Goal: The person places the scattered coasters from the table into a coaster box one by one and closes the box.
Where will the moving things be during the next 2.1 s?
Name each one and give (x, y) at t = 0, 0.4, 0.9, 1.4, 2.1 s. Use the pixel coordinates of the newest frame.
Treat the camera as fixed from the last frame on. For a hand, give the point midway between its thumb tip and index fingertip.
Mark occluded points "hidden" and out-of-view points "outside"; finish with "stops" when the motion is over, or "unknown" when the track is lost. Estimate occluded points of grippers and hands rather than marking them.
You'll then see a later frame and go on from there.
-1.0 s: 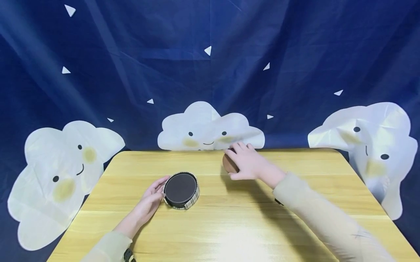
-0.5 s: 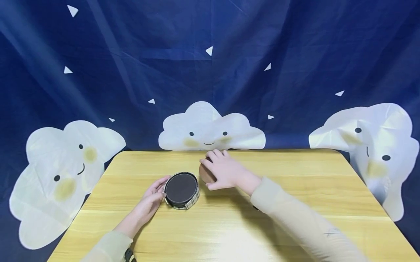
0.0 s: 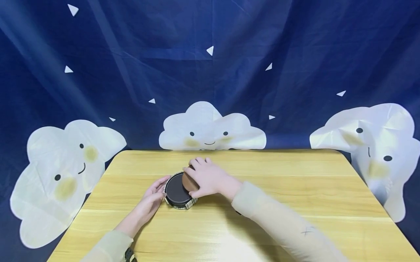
round brown coaster: (192, 181) (182, 186) (176, 190) stops
right hand: (185, 182) (176, 188) (171, 190) (168, 190) (166, 190)

